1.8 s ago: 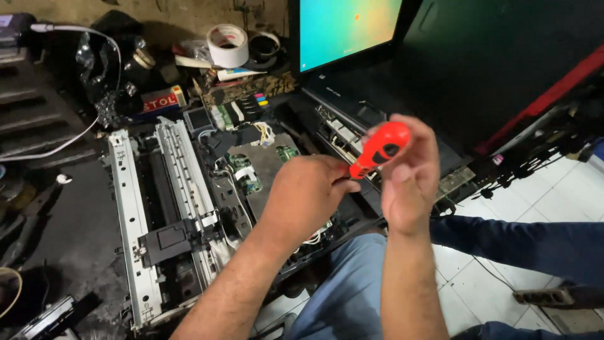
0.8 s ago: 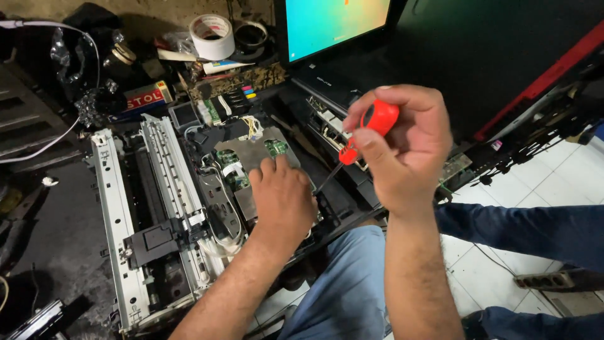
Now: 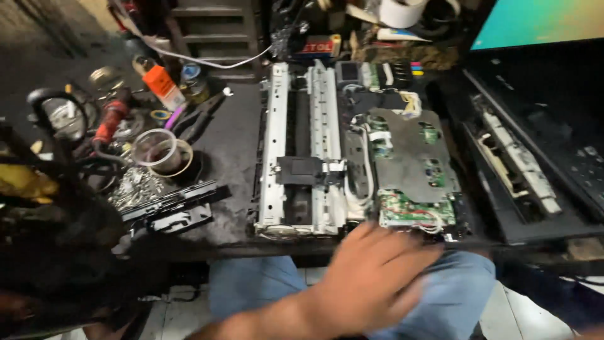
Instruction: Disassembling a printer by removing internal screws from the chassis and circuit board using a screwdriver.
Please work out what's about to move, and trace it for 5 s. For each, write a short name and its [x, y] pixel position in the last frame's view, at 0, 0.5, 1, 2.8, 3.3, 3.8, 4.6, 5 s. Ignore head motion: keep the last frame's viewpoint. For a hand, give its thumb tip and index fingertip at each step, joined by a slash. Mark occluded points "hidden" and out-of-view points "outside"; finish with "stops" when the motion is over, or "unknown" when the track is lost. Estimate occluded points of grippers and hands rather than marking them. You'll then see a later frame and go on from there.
red-handled screwdriver: [491, 288] [451, 325] [457, 302] outside outside outside outside outside
opened printer chassis with circuit board: [354, 156] [354, 156] [360, 168] [367, 147] stops
left hand: [419, 272]/[429, 244] [255, 249]/[241, 218] [264, 254]/[251, 236] unknown

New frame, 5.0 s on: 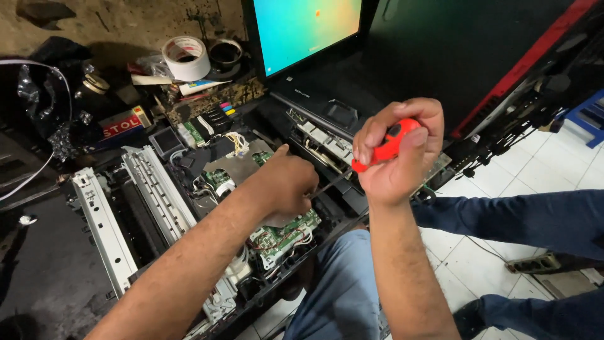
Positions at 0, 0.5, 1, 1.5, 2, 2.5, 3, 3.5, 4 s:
red-handled screwdriver: [368, 159] [361, 153] [353, 142] [397, 142] [416, 141] [424, 138] [425, 139] hidden hidden
left hand: [308, 204]/[304, 200] [312, 204]/[309, 198] [313, 201]/[309, 196] [317, 193]/[312, 193] [318, 192]/[313, 200] [307, 204]/[319, 190] [311, 209]/[311, 185] [164, 249]/[164, 259] outside
right hand: [427, 132]/[403, 114] [421, 104]/[380, 97] [406, 103]/[364, 91] [482, 109]/[441, 89] [502, 111]/[471, 89] [521, 109]/[488, 90] [529, 115]/[500, 87] unknown

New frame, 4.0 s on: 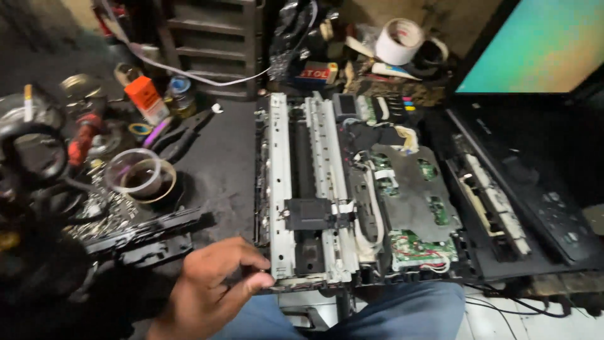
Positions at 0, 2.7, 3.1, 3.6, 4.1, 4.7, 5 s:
red-handled screwdriver: hidden [471, 310] [465, 311] [491, 325] [518, 339] [470, 270] [469, 291]
opened printer chassis with circuit board: [361, 189] [361, 189] [361, 189] [361, 213] [361, 222] [360, 220] [355, 226]
left hand: [272, 277]/[265, 268] [259, 306]/[265, 287] [277, 223]/[257, 199] [276, 208]/[260, 212] [282, 182]/[258, 197] [283, 183]/[273, 199] [282, 181]/[270, 195]
right hand: [594, 321]/[568, 304] [444, 305]/[449, 300] [436, 304]/[443, 305] unknown

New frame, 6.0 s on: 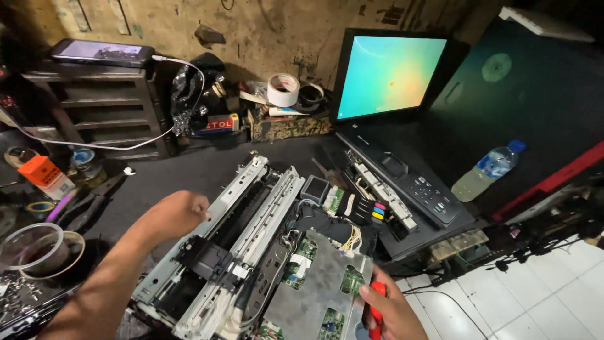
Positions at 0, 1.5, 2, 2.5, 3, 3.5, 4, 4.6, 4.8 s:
red-handled screwdriver: [376, 314] [341, 308] [317, 281] [278, 238] [212, 223] [186, 218] [180, 219] [162, 218] [156, 227]
opened printer chassis with circuit board: [269, 269] [274, 215] [268, 217] stops
left hand: [207, 213]/[191, 219] [252, 145]/[257, 141] [153, 274]/[153, 256] [193, 306]/[175, 292] [199, 312]/[192, 290] [201, 315]/[196, 289] [198, 311]/[193, 286] [195, 311]/[191, 290] [194, 311]/[188, 291]
right hand: [362, 283]/[366, 266] [326, 309]/[309, 283] [427, 275]/[447, 264] [317, 215]/[313, 219] [233, 200]/[242, 205] [207, 188]/[216, 201] [185, 197]/[217, 207] [162, 198]/[198, 208] [177, 193]/[185, 206]

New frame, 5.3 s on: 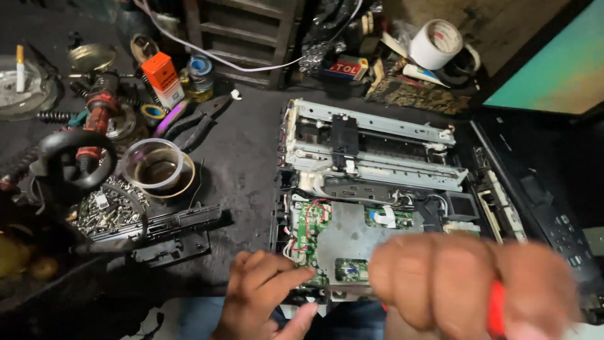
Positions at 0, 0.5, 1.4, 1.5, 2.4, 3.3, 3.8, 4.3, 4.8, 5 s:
red-handled screwdriver: [493, 308] outside [438, 287] [469, 304] [450, 327] outside [451, 337] [466, 319] [497, 322] outside
left hand: [316, 304]/[314, 274] [338, 300]/[352, 289] [349, 295]/[339, 285] [355, 300]/[330, 285] [344, 301]/[339, 284] [347, 303]/[329, 288] [342, 297]/[330, 287] [305, 286]/[308, 275] [295, 277]/[294, 276] [296, 280]/[295, 276]
right hand: [552, 325]/outside outside outside/[460, 212] outside/[486, 253] [536, 327]/[460, 282] outside/[496, 313] outside/[451, 190] [555, 315]/[536, 242] [582, 291]/[500, 273] outside/[505, 308]

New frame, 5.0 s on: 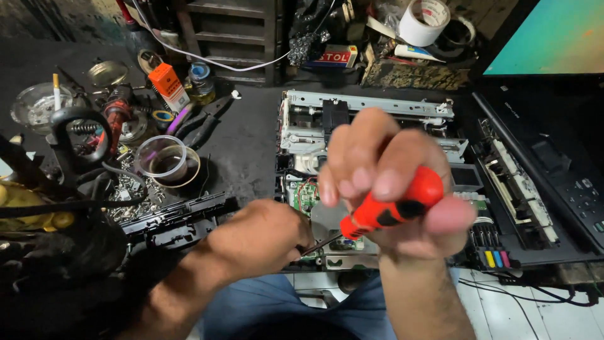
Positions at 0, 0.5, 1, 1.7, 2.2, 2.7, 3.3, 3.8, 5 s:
red-handled screwdriver: [366, 218] [425, 227] [529, 281] [568, 315] outside outside outside [590, 242] [591, 250]
left hand: [295, 252]/[294, 249] [294, 254]/[298, 255] [290, 256]/[293, 258] [377, 183]/[383, 193] [417, 181]/[421, 191] [434, 220]/[427, 222] [427, 266]/[437, 250] [421, 264]/[434, 250] [422, 263]/[432, 252]
right hand: [455, 203]/[384, 190] [536, 233]/[533, 206] outside outside outside outside outside outside outside

